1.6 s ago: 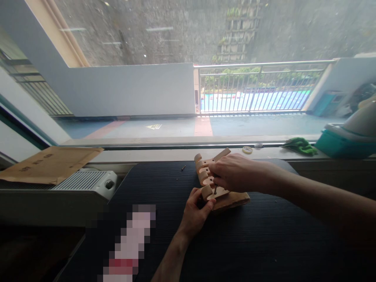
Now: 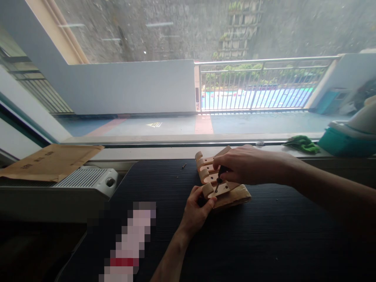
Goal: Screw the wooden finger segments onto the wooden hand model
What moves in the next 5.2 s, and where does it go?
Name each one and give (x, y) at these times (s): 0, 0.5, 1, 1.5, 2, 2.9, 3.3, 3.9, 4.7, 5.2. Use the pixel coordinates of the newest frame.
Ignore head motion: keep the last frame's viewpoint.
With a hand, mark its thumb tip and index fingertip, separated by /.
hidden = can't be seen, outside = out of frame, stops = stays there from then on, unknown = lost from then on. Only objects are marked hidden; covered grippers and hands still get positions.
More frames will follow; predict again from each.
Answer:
right hand: (223, 174)/(223, 177) (221, 171)/(228, 177) (226, 171)/(223, 180) (220, 170)/(209, 171) (224, 168)/(216, 167) (222, 170)/(217, 169) (222, 174)/(215, 172) (223, 174)/(215, 170) (222, 169)/(218, 167) (220, 178)/(212, 176)

